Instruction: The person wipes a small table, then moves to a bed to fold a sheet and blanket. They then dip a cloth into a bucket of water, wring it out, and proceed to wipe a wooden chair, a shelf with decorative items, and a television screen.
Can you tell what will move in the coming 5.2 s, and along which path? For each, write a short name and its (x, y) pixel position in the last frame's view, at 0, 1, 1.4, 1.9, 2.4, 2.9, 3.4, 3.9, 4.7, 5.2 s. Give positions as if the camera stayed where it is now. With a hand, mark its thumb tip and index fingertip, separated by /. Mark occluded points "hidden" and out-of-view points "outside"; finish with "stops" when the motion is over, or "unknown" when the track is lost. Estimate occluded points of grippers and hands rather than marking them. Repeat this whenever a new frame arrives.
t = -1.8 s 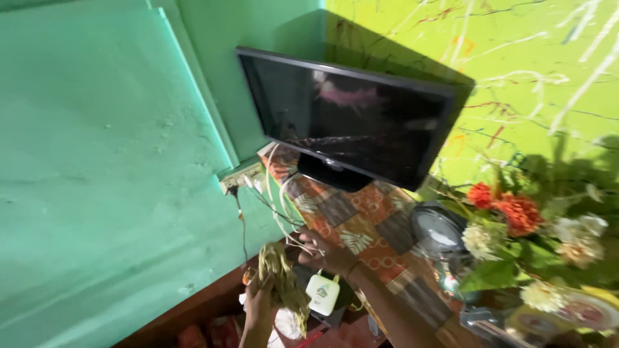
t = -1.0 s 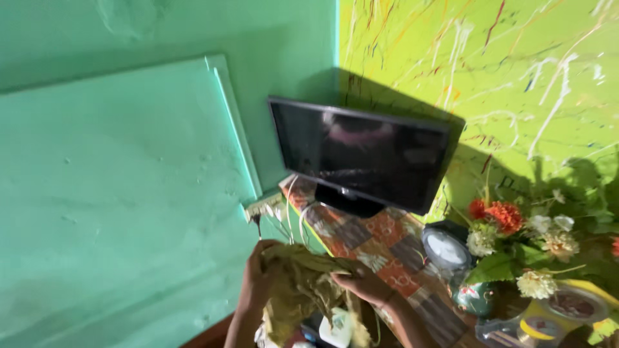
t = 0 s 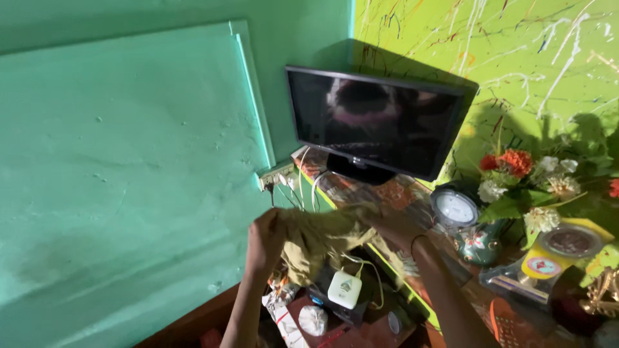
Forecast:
olive-yellow cleaning cloth: (317, 238) (349, 235) (396, 137) (449, 77) (430, 90) (393, 85) (371, 83) (331, 82) (307, 105) (334, 93)
left hand: (280, 221)/(285, 217) (327, 221)/(338, 214) (411, 137)/(388, 124) (454, 85)/(467, 56) (431, 96)/(450, 66) (389, 81)/(406, 61) (377, 85)/(383, 60) (332, 77)/(337, 58) (299, 89)/(290, 80) (343, 90)/(326, 82)
right hand: (358, 223)/(371, 221) (352, 240)/(352, 217) (466, 89)/(450, 85) (463, 89)/(461, 83) (458, 98)/(470, 95) (458, 92)/(454, 85) (460, 90)/(458, 82) (458, 96)/(456, 94) (458, 92)/(457, 86) (462, 94)/(460, 87)

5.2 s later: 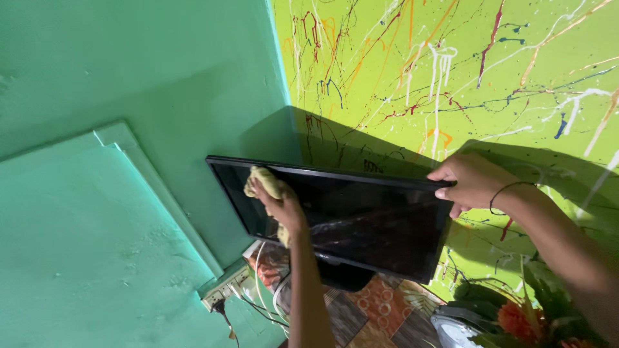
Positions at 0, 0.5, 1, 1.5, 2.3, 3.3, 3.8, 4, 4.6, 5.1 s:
olive-yellow cleaning cloth: (268, 191) (350, 213) (407, 225) (403, 251) (351, 229) (259, 208) (249, 206) (262, 232) (256, 213) (329, 209)
left hand: (280, 185)/(254, 179) (371, 209)/(345, 188) (434, 242)/(423, 199) (418, 263)/(430, 236) (358, 233)/(355, 211) (244, 198)/(220, 184) (243, 197)/(220, 184) (253, 220)/(231, 214) (264, 211)/(243, 203) (340, 217)/(343, 190)

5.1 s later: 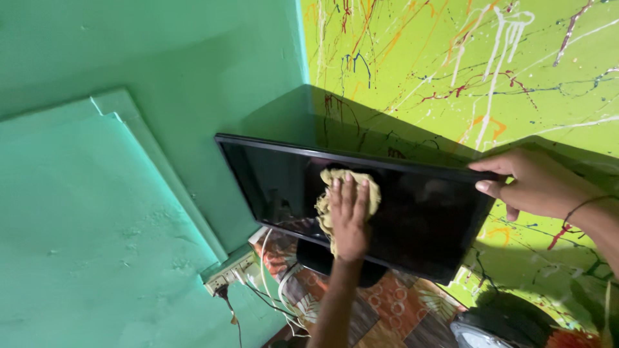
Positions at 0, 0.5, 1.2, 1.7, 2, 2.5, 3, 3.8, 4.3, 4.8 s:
olive-yellow cleaning cloth: (347, 199) (251, 171) (421, 214) (424, 246) (411, 293) (441, 245) (382, 249) (296, 232) (286, 242) (377, 259)
left hand: (358, 208)/(365, 179) (254, 167)/(232, 154) (438, 226)/(438, 181) (446, 255)/(460, 229) (418, 321)/(435, 288) (456, 259)/(463, 233) (390, 259)/(381, 229) (281, 216)/(263, 200) (275, 226)/(258, 217) (400, 266)/(378, 231)
right hand: (481, 190)/(474, 172) (468, 191)/(464, 174) (473, 187)/(467, 170) (477, 190)/(470, 172) (478, 190)/(470, 171) (476, 190)/(471, 170) (470, 189)/(467, 170) (470, 192)/(462, 173) stops

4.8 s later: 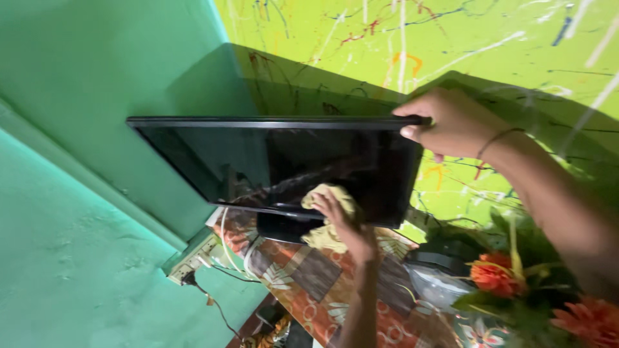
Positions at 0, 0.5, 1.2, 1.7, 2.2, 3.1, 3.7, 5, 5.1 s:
olive-yellow cleaning cloth: (331, 216) (381, 242) (190, 168) (370, 162) (373, 201) (316, 293) outside outside outside
left hand: (354, 217)/(327, 188) (385, 265)/(395, 238) (193, 171)/(171, 139) (382, 182)/(376, 141) (380, 226)/(390, 192) (284, 277)/(287, 257) (243, 337)/(271, 307) outside outside
right hand: (402, 135)/(396, 116) (411, 136)/(399, 116) (406, 135)/(394, 118) (405, 131)/(393, 114) (405, 136)/(393, 119) (404, 133)/(392, 110) (408, 155)/(397, 107) outside/(357, 325) outside

